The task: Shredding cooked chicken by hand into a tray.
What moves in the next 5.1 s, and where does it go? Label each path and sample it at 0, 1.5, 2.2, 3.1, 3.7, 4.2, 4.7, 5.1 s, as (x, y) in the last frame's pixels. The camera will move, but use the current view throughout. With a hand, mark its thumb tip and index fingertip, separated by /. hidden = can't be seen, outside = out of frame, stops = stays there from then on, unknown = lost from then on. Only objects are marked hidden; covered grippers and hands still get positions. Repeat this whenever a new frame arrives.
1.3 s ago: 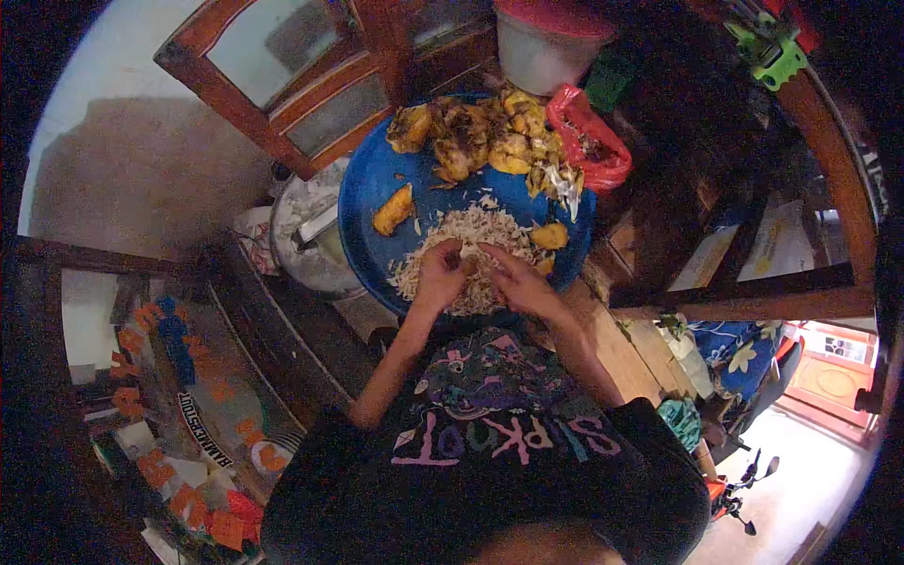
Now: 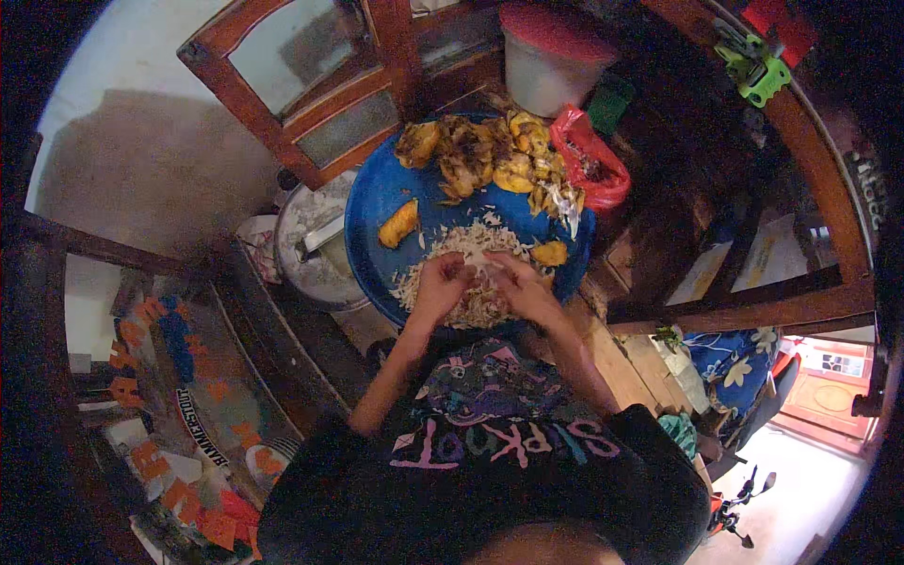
small pale chicken piece: (476, 261) (457, 253) (465, 258) (468, 272) (464, 281) (472, 279) (465, 272) (465, 274)
left hand: (470, 272)/(469, 267) (456, 259)/(454, 253) (462, 267)/(462, 261) (464, 279)/(462, 272) (462, 283)/(460, 275) (469, 282)/(466, 269) (464, 280)/(463, 269) (459, 277)/(459, 269)
right hand: (491, 274)/(484, 255) (477, 268)/(468, 254) (483, 273)/(474, 259) (483, 286)/(474, 270) (478, 299)/(468, 287) (486, 282)/(474, 276) (489, 289)/(476, 278) (477, 285)/(466, 268)

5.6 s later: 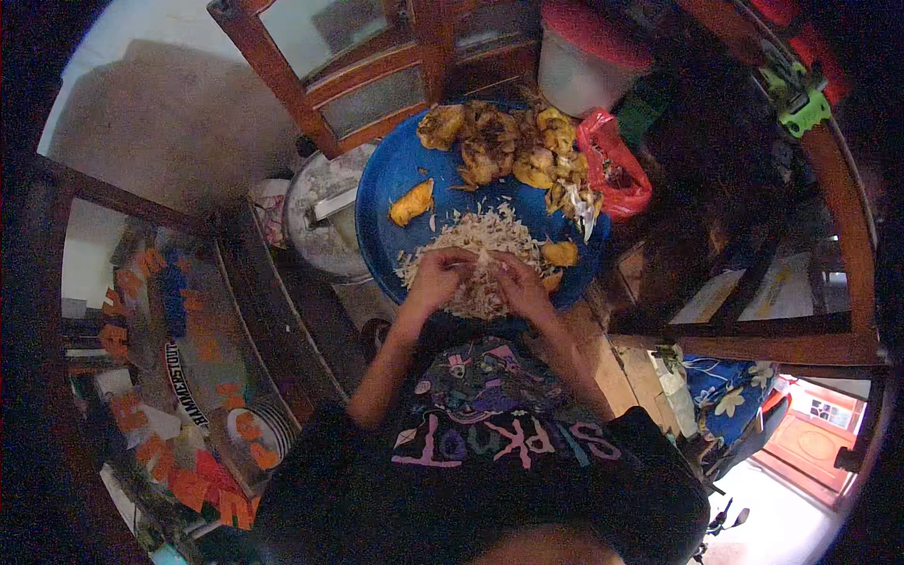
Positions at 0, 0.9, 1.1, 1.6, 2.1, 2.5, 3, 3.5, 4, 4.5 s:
yellow-skinned chicken piece: (411, 202) (411, 202) (411, 202) (420, 195) (445, 206) (473, 216) (477, 218) (436, 204) (429, 198) (441, 193)
small knife: hidden hidden hidden hidden hidden hidden hidden (558, 345) (610, 546) hidden
left hand: (464, 263)/(468, 253) (479, 253)/(478, 252) (465, 256)/(470, 262) (427, 210)/(419, 202) (449, 228)/(441, 219) (479, 241)/(470, 222) (485, 239)/(477, 225) (422, 182)/(437, 192) (406, 176)/(433, 186) (465, 204)/(463, 199)
right hand: (493, 270)/(490, 249) (502, 269)/(498, 255) (494, 270)/(490, 250) (521, 290)/(528, 263) (515, 272)/(522, 248) (498, 231)/(498, 203) (505, 241)/(501, 222) (540, 278)/(517, 241) (582, 419)/(523, 395) (514, 249)/(515, 198)

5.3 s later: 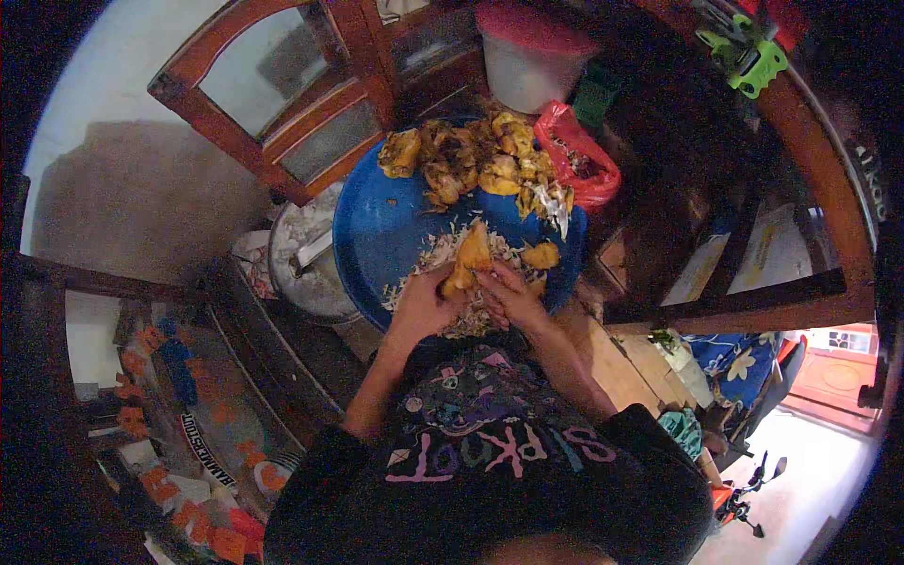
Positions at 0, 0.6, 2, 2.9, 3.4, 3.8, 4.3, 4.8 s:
yellow-skinned chicken piece: (468, 260) (434, 264) (455, 252) (465, 260) (453, 263) stops
tapered white chicken chunk: hidden (532, 237) (497, 211) stops
left hand: (464, 289)/(460, 263) (431, 255)/(439, 236) (455, 267)/(450, 250) (475, 275)/(467, 272) (455, 273)/(455, 271) (449, 265)/(453, 263) (453, 270)/(453, 264) (457, 269)/(455, 274)
right hand: (485, 273)/(481, 276) (537, 247)/(534, 250) (471, 271)/(471, 255) (474, 290)/(478, 261) (473, 278)/(463, 262) (471, 278)/(461, 262) (504, 256)/(500, 241) (492, 259)/(488, 246)

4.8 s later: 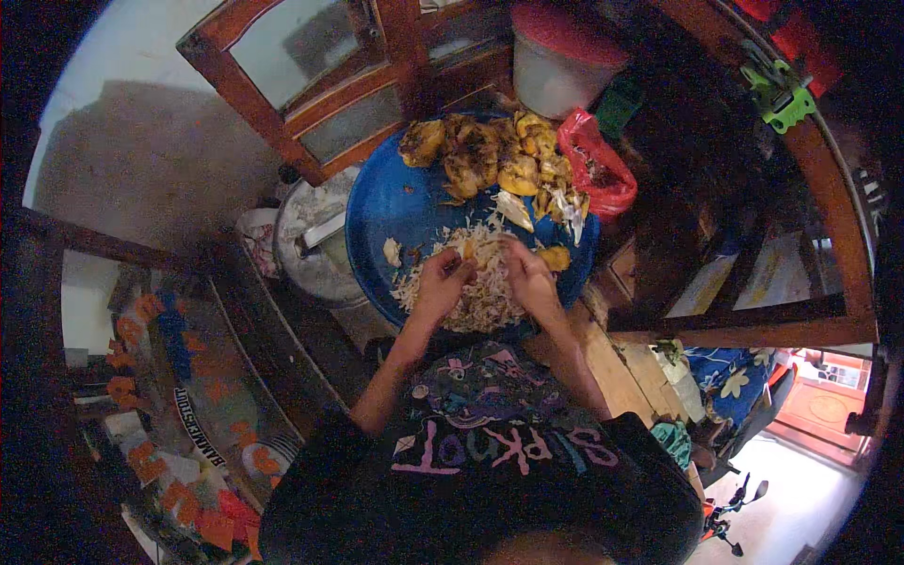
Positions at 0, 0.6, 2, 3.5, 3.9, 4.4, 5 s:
yellow-skinned chicken piece: (466, 253) (472, 252) (471, 259) (430, 255) (452, 261) (465, 290) (477, 293)
small black pouch: hidden hidden hidden (750, 323) (750, 323) (739, 309) (658, 377)
small knife: hidden hidden hidden (500, 312) (573, 374) hidden hidden
left hand: (473, 262)/(470, 268) (470, 262)/(474, 263) (473, 263)/(470, 270) (439, 269)/(435, 263) (453, 272)/(443, 276) (470, 302)/(469, 305) (481, 299)/(480, 301)
right hand: (509, 256)/(505, 243) (492, 269)/(486, 258) (508, 269)/(500, 259) (487, 319)/(492, 309) (568, 387)/(568, 371) (722, 309)/(728, 312) (647, 387)/(654, 378)

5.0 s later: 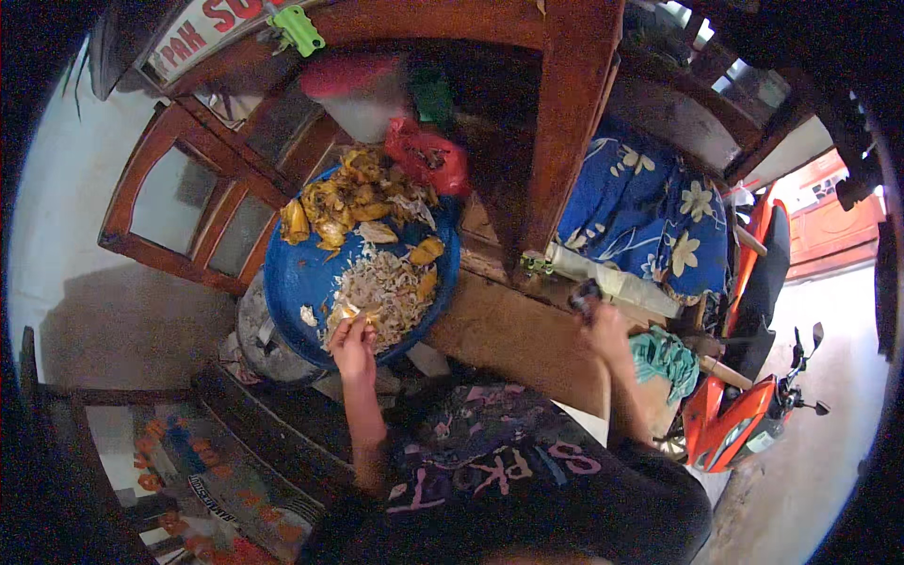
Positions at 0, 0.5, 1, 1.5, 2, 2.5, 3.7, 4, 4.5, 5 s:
yellow-skinned chicken piece: (355, 314) (333, 293) (327, 298) (320, 288) (369, 256) (428, 223) (399, 132) (432, 111) (423, 106) (436, 116)
small black pouch: (585, 298) (551, 292) (549, 292) (549, 292) (549, 292) (549, 292) hidden hidden hidden hidden
blue floral pillow: (644, 209) (644, 209) (655, 209) (686, 261) (663, 386) (564, 493) (550, 286) (550, 297) (492, 254) (523, 253)
small knife: hidden (545, 307) (608, 269) hidden hidden hidden hidden hidden hidden hidden
left hand: (361, 317)/(360, 318) (341, 297)/(333, 309) (333, 305)/(327, 317) (329, 294)/(323, 310) (377, 264)/(378, 269) (433, 232)/(433, 236) (422, 123)/(424, 131) (446, 111)/(445, 116) (434, 110)/(431, 115) (453, 123)/(439, 118)
right hand: (588, 314)/(592, 300) (562, 314)/(560, 309) (634, 230)/(636, 233) (792, 238)/(783, 218) (790, 497)/(804, 466) (728, 512)/(736, 479) unknown

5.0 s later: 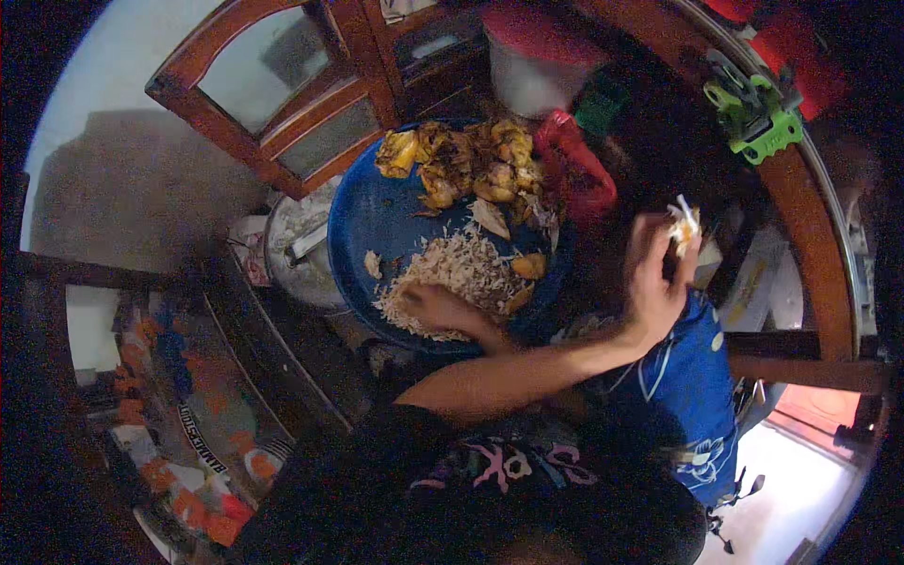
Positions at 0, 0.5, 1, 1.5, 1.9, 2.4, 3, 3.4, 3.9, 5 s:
yellow-skinned chicken piece: (684, 226) (698, 218) (360, 197) (399, 260) (391, 266) (409, 252) (395, 274) (400, 263) (401, 271) (409, 268)
blue floral pillow: (675, 395) (664, 351) (653, 359) stops
left hand: (693, 247)/(686, 231) (706, 250)/(699, 226) (383, 210)/(382, 214) (408, 270)/(408, 266) (399, 280)/(403, 272) (413, 260)/(412, 258) (397, 285)/(401, 282) (405, 275)/(406, 270) (399, 280)/(406, 279) (404, 282)/(403, 270)
right hand: (405, 305)/(409, 293) (368, 283)/(371, 273) (467, 187)/(469, 188) (427, 260)/(420, 250) (424, 272)/(414, 260) (438, 266)/(428, 256) (421, 273)/(410, 258) (422, 277)/(413, 265) (420, 280)/(415, 270) (419, 270)/(412, 254)

